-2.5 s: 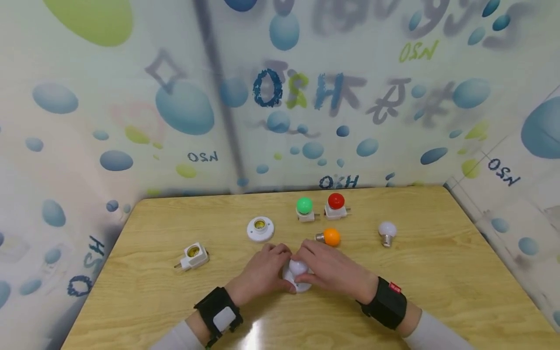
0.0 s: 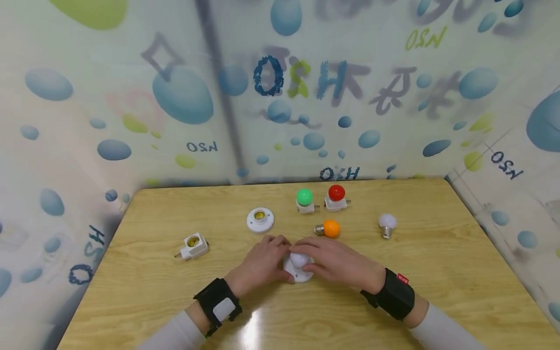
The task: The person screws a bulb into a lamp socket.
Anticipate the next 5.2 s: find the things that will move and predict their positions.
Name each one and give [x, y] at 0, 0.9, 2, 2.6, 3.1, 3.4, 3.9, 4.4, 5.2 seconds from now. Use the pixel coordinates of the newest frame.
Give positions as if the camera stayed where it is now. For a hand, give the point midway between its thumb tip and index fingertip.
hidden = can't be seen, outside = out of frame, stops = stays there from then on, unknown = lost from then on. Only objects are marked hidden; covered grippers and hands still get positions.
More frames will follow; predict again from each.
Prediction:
white light bulb: [299, 259] [302, 257] [312, 244] [341, 221] [365, 198] [373, 190] stops
round white lamp socket: [297, 271] [298, 269] [303, 258] [331, 234] [355, 212] [364, 203] [367, 200] stops
left hand: [290, 266] [294, 266] [302, 257] [273, 234] [264, 232] [259, 231] [254, 230] [250, 224] [261, 215]
right hand: [292, 262] [292, 260] [303, 249] [331, 223] [355, 201] [363, 193] [364, 189] [364, 190] [376, 190]

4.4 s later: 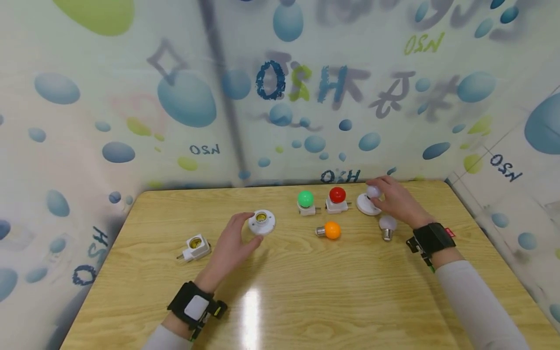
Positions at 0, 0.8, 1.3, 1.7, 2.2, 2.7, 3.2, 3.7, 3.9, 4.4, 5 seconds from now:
round white lamp socket: [262, 222] [263, 220] [263, 221] [266, 223] [282, 240] [294, 258] stops
left hand: [252, 226] [263, 217] [259, 223] [261, 225] [277, 242] [289, 261] [289, 267] [288, 264] [284, 257] [281, 251] [285, 256]
right hand: [365, 192] [376, 191] [368, 202] [356, 209] [346, 212] [344, 213] [343, 216] [330, 228] [326, 229] [323, 230] [322, 230]

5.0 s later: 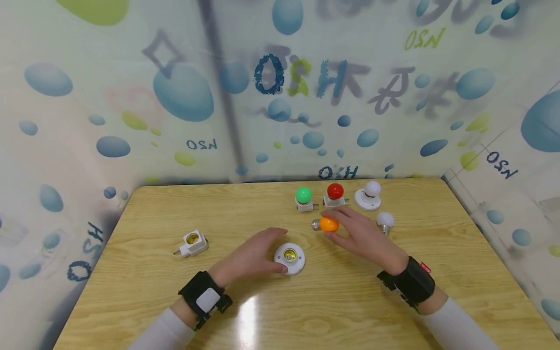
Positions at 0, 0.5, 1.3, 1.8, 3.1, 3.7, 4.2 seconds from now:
orange light bulb: [328, 224] [310, 238] [295, 250] stops
right hand: [320, 227] [304, 242] [289, 252] stops

